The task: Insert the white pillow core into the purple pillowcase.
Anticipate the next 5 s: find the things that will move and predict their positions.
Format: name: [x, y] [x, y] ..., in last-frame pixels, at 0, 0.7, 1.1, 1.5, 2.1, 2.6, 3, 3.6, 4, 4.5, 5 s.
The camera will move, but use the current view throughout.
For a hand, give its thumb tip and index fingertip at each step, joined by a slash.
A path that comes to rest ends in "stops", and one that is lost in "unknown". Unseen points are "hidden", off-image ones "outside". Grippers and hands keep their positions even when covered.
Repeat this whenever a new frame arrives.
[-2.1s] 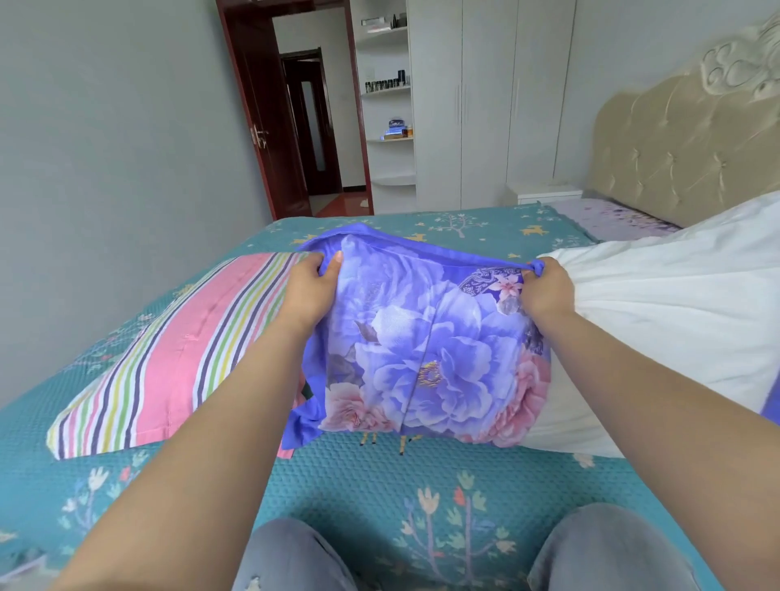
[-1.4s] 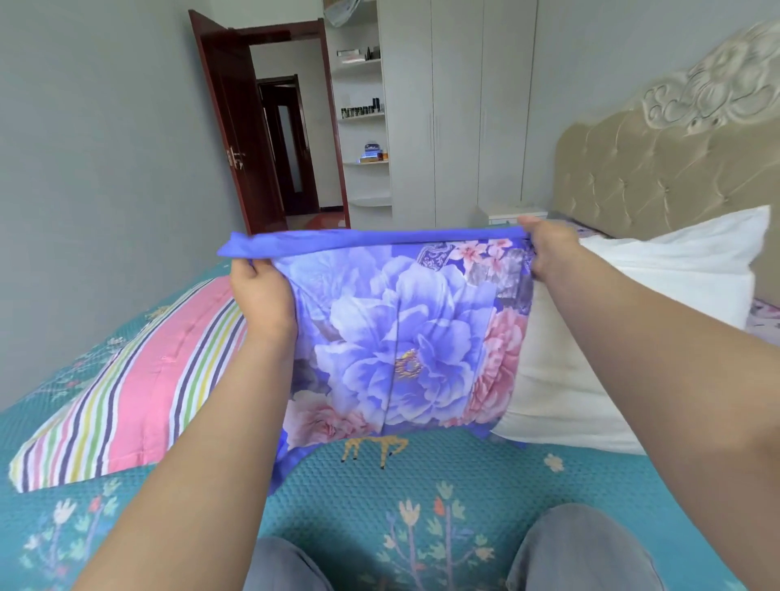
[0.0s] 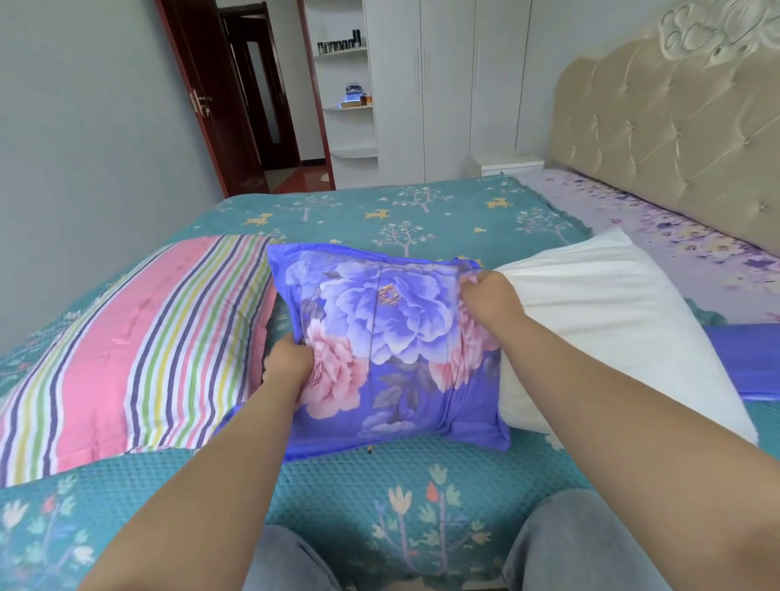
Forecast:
purple floral pillowcase: [390, 344] [388, 370] [386, 363] [405, 361] [401, 353] [426, 316] [414, 410] [426, 414] [428, 408] [410, 371] [416, 400]
white pillow core: [591, 323] [608, 342] [595, 350] [608, 354] [618, 363] outside [629, 371] [620, 393] [626, 395] [617, 390] [608, 386]
left hand: [309, 344]/[304, 345] [272, 351]/[258, 339] [405, 391]/[378, 368] [436, 437]/[414, 384] [367, 380]/[382, 342] [281, 173]/[285, 155] [431, 382]/[386, 372] [424, 344]/[386, 335] [415, 356]/[403, 358] [491, 345]/[483, 358] [385, 377]/[385, 370]
right hand: [469, 280]/[464, 298] [548, 314]/[564, 310] [493, 353]/[508, 355] [543, 366]/[554, 373] [521, 375]/[536, 358] [539, 159]/[515, 156] [462, 354]/[478, 334] [455, 396]/[475, 341] [457, 395]/[477, 340] [455, 374]/[451, 371] [493, 346]/[498, 370]

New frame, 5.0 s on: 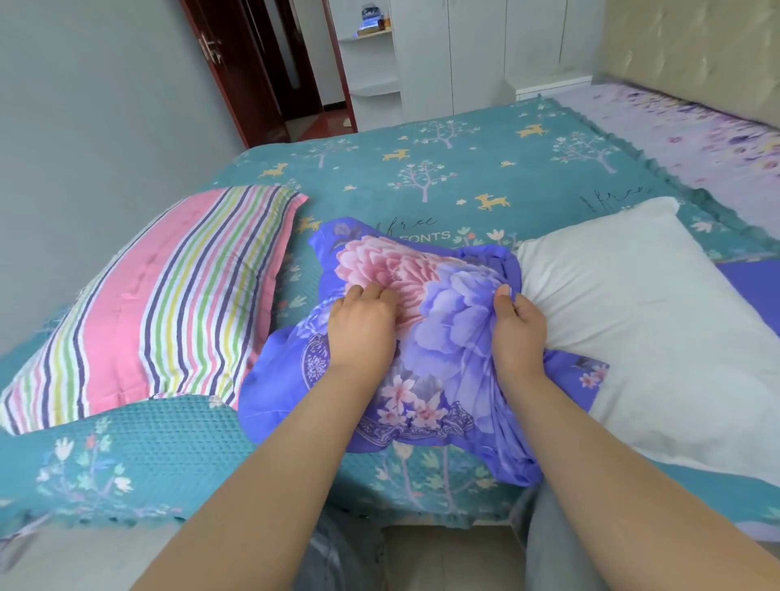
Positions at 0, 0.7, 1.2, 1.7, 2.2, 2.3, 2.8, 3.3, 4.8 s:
purple floral pillowcase: [414, 347] [422, 354] [395, 340] [406, 346] [426, 326] [422, 340] [416, 345] [405, 356] [408, 351]
white pillow core: [634, 329] [638, 326] [622, 321] [629, 330] [615, 307] [601, 293] [572, 277] [544, 261] [532, 250]
left hand: [382, 324]/[381, 317] [413, 316]/[418, 321] [467, 357]/[481, 349] [354, 297]/[316, 280] [292, 340]/[290, 354] [291, 342]/[288, 356] [305, 359]/[292, 333] [329, 316]/[313, 300] [297, 284]/[305, 293]
right hand: [501, 288]/[504, 314] [475, 288]/[474, 321] [457, 312]/[456, 324] [479, 296]/[472, 301] [331, 341]/[330, 311] [302, 368]/[302, 333] [318, 368]/[312, 342] [334, 286]/[343, 272] [332, 266]/[341, 263]

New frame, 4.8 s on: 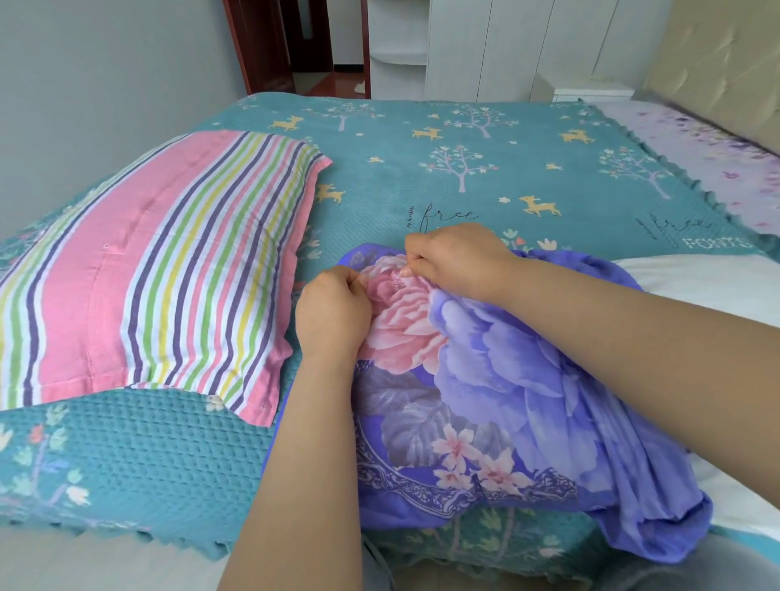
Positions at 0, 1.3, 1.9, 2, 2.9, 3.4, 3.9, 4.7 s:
purple floral pillowcase: [487, 384] [514, 383] [586, 391] [584, 377] [439, 350] [493, 344] [521, 329] [594, 276]
white pillow core: [707, 292] outside outside outside [669, 387] [718, 451] [723, 473] outside
left hand: [352, 275]/[359, 287] [414, 276]/[405, 238] [550, 191]/[515, 216] [584, 142]/[542, 175] [435, 304]/[419, 274] [451, 308]/[426, 268] [514, 436]/[582, 367] [520, 208]/[535, 177]
right hand: [403, 259]/[411, 256] [613, 240]/[634, 267] [766, 239]/outside outside [587, 283]/[613, 325] outside outside outside

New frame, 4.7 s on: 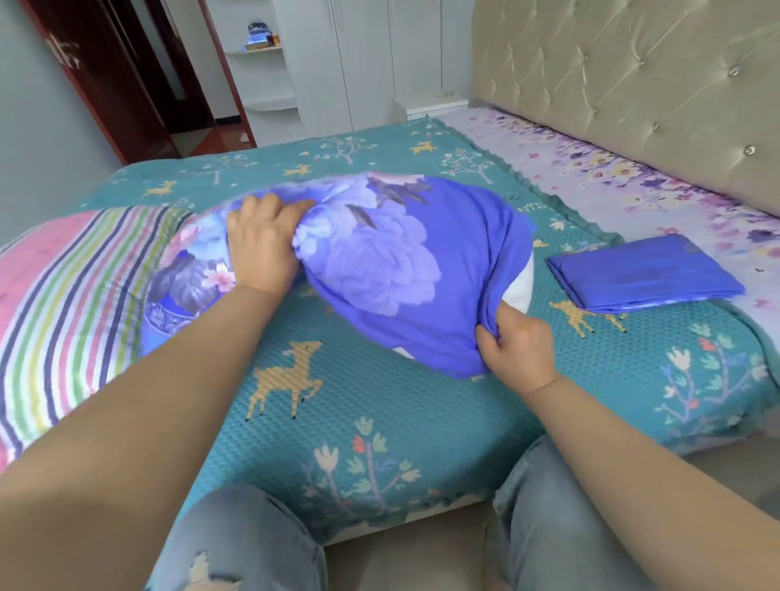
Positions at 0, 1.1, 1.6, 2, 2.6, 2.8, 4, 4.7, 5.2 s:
purple floral pillowcase: [353, 262] [346, 279] [368, 283] [376, 280] [387, 285] [376, 279] [383, 278] [397, 308] [387, 293]
white pillow core: [518, 290] [414, 370] [445, 366] [444, 358] [430, 378] [415, 369] [407, 406] hidden hidden
left hand: [299, 227]/[302, 203] [368, 370]/[381, 359] [401, 367]/[374, 326] [366, 364]/[371, 351] [365, 364]/[371, 347] [337, 361]/[340, 331] [311, 397]/[333, 396] [347, 412]/[326, 453] [426, 343]/[409, 299]
right hand: [480, 323]/[494, 330] [418, 312]/[413, 266] [534, 318]/[534, 302] [497, 316]/[503, 305] [545, 357]/[541, 351] [507, 313]/[501, 287] [483, 366]/[461, 359] [512, 400]/[503, 400] [421, 296]/[444, 269]

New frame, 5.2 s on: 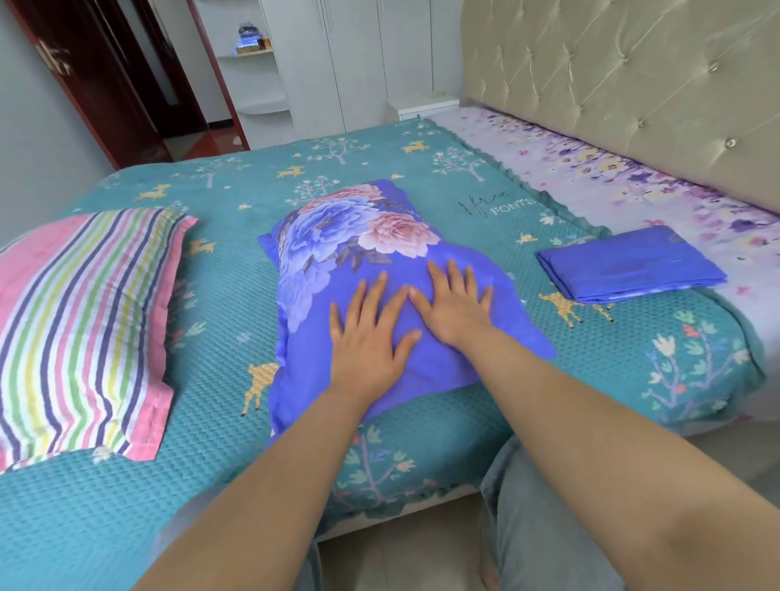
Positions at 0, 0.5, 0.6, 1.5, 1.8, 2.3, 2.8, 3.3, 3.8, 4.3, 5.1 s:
purple floral pillowcase: [378, 286] [377, 292] [373, 286] [299, 208] [304, 208] [281, 217] [303, 211] [318, 208] [366, 216] [353, 217] [334, 234]
white pillow core: hidden [390, 395] [394, 383] [332, 271] [338, 272] [344, 275] [349, 285] [365, 282] [356, 307] [368, 308] [359, 331]
left hand: [416, 334]/[399, 292] [360, 393]/[302, 357] [347, 380]/[293, 353] [339, 370]/[328, 346] [280, 379]/[240, 376] [284, 384]/[282, 403] [312, 347]/[283, 314] [421, 335]/[399, 267] [444, 334]/[444, 311] [258, 353]/[251, 336] [245, 418]/[243, 417]
right hand: [411, 289]/[433, 262] [451, 317]/[456, 328] [446, 308]/[441, 312] [352, 314]/[348, 288] [369, 356]/[341, 299] [335, 328]/[318, 296] [476, 298]/[493, 295] [463, 303]/[466, 318] [514, 336]/[555, 342] [495, 316]/[512, 318] [533, 314]/[549, 298]

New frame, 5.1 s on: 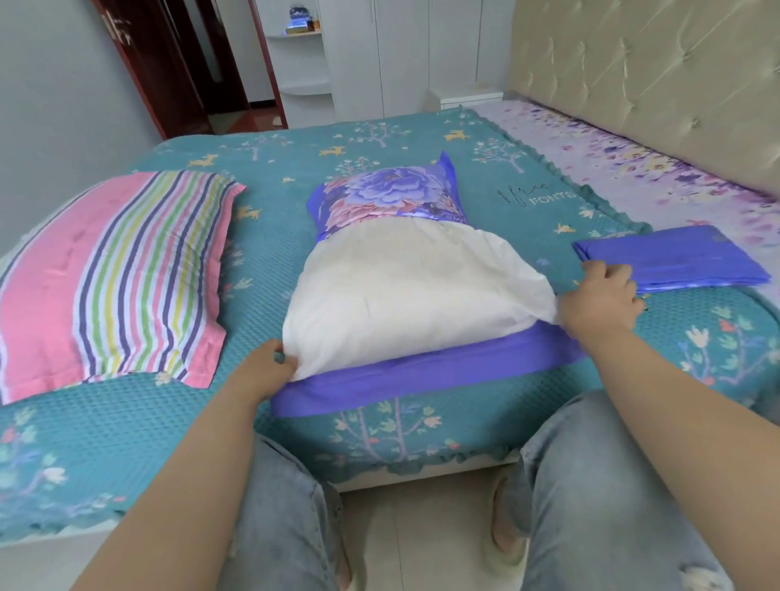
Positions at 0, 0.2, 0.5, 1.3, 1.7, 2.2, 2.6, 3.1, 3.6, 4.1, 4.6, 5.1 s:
purple floral pillowcase: [390, 197] [382, 195] [373, 193] [390, 194] [373, 201] [358, 203] [354, 210] [364, 203] [365, 204] [369, 217] stops
white pillow core: [408, 286] [385, 285] [393, 272] [429, 272] [436, 273] [412, 276] [398, 292] [398, 292] [398, 292] [398, 292] [398, 292] [396, 307]
left hand: [293, 358]/[290, 358] [292, 318]/[289, 320] [311, 314]/[303, 312] [348, 229]/[341, 223] [351, 248]/[341, 253] [333, 261]/[330, 257] [329, 277]/[329, 264] [326, 247]/[321, 249] [352, 253]/[345, 239] [312, 279]/[311, 266] [290, 275]/[285, 291] [326, 314]/[335, 343]
right hand: [571, 290]/[588, 277] [458, 248]/[451, 223] [324, 324]/[324, 285] [344, 337]/[352, 296] [354, 318]/[366, 270] [366, 254]/[377, 228] [453, 213]/[455, 203] [441, 214]/[442, 207] [416, 228]/[418, 232] [482, 251]/[486, 250] [485, 265]/[478, 260] [447, 269]/[476, 270]

